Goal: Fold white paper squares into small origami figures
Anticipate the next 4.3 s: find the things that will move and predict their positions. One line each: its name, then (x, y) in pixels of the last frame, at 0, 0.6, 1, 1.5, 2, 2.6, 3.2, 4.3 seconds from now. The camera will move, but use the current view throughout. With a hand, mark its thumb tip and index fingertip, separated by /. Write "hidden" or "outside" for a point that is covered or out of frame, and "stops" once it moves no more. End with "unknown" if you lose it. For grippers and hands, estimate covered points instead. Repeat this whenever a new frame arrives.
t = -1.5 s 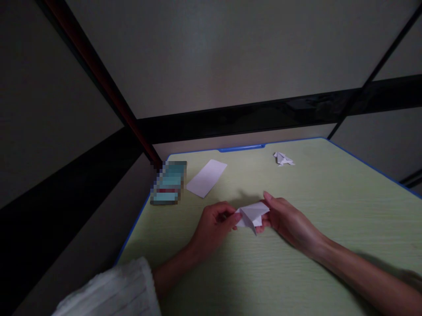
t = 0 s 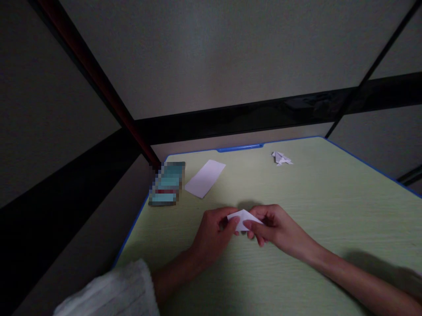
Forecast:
white origami paper square: (244, 219) (250, 221) (253, 225) (248, 229) (246, 226) (246, 222) (240, 211) (243, 209)
left hand: (240, 218)/(245, 223) (242, 227)/(256, 212) (242, 225)/(257, 218) (246, 227)/(248, 222) (245, 223)/(235, 218) (250, 230)/(238, 195) (236, 209)/(232, 195) (239, 211)/(233, 200)
right hand: (240, 224)/(249, 235) (246, 215)/(246, 227) (245, 225)/(244, 233) (245, 224)/(246, 218) (246, 222)/(246, 217) (244, 218)/(252, 221) (248, 207)/(259, 220) (248, 212)/(256, 224)

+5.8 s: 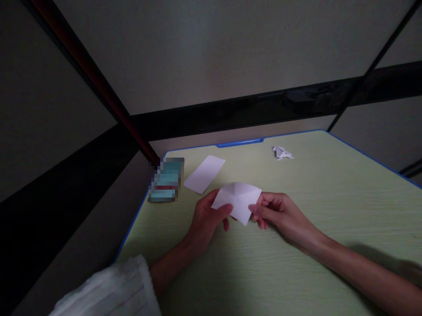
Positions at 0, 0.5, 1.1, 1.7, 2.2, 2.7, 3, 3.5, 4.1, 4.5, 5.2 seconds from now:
white origami paper square: (237, 200) (246, 209) (239, 208) (242, 224) (239, 223) (240, 221) (241, 223) (245, 236) (233, 215) (235, 219) (245, 247)
left hand: (235, 204)/(233, 196) (242, 212)/(245, 197) (241, 211)/(239, 217) (243, 209)/(238, 229) (242, 208)/(236, 215) (235, 202)/(234, 218) (228, 198)/(230, 218) (242, 221)/(237, 232) (248, 231)/(242, 225) (233, 212)/(229, 224) (244, 224)/(236, 238)
right hand: (246, 210)/(254, 217) (245, 212)/(254, 221) (244, 221)/(246, 206) (241, 216)/(252, 223) (238, 223)/(253, 231) (244, 212)/(255, 224) (245, 213)/(257, 225) (240, 231)/(251, 233) (240, 230)/(252, 238) (239, 230)/(250, 241) (244, 230)/(251, 236)

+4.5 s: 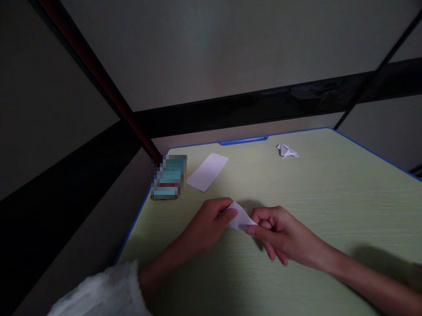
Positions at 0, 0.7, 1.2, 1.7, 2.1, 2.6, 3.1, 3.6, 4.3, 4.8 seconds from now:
white origami paper square: (239, 218) (250, 246) (247, 253) (249, 253) (252, 252) (251, 251) (250, 246) (250, 243) (249, 239) (248, 237)
left hand: (237, 210)/(233, 223) (249, 222)/(241, 237) (249, 231)/(239, 246) (248, 231)/(239, 247) (247, 231)/(241, 247) (250, 227)/(240, 246) (247, 223)/(239, 242) (249, 228)/(242, 240) stops
right hand: (244, 229)/(255, 240) (249, 229)/(257, 235) (254, 233)/(265, 246) (254, 233)/(269, 245) (253, 229)/(265, 241) (256, 232)/(263, 242) (253, 228)/(259, 238) (252, 226)/(260, 236) stops

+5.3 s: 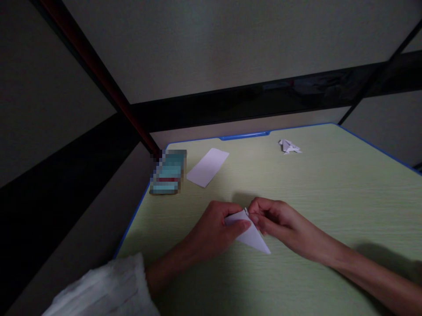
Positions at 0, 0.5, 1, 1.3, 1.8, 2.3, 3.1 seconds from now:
white origami paper square: (248, 231) (248, 232) (247, 231) (247, 230) (246, 228) (245, 227) (237, 203)
left hand: (249, 223)/(241, 233) (249, 227)/(239, 237) (250, 225)/(240, 235) (250, 228)/(241, 238) (251, 227)/(242, 237) (249, 225)/(238, 235) (257, 215)/(251, 222)
right hand: (250, 217)/(256, 227) (252, 222)/(262, 236) (251, 221)/(263, 235) (252, 223)/(262, 234) (251, 223)/(261, 232) (251, 224)/(260, 232) (251, 206)/(254, 218)

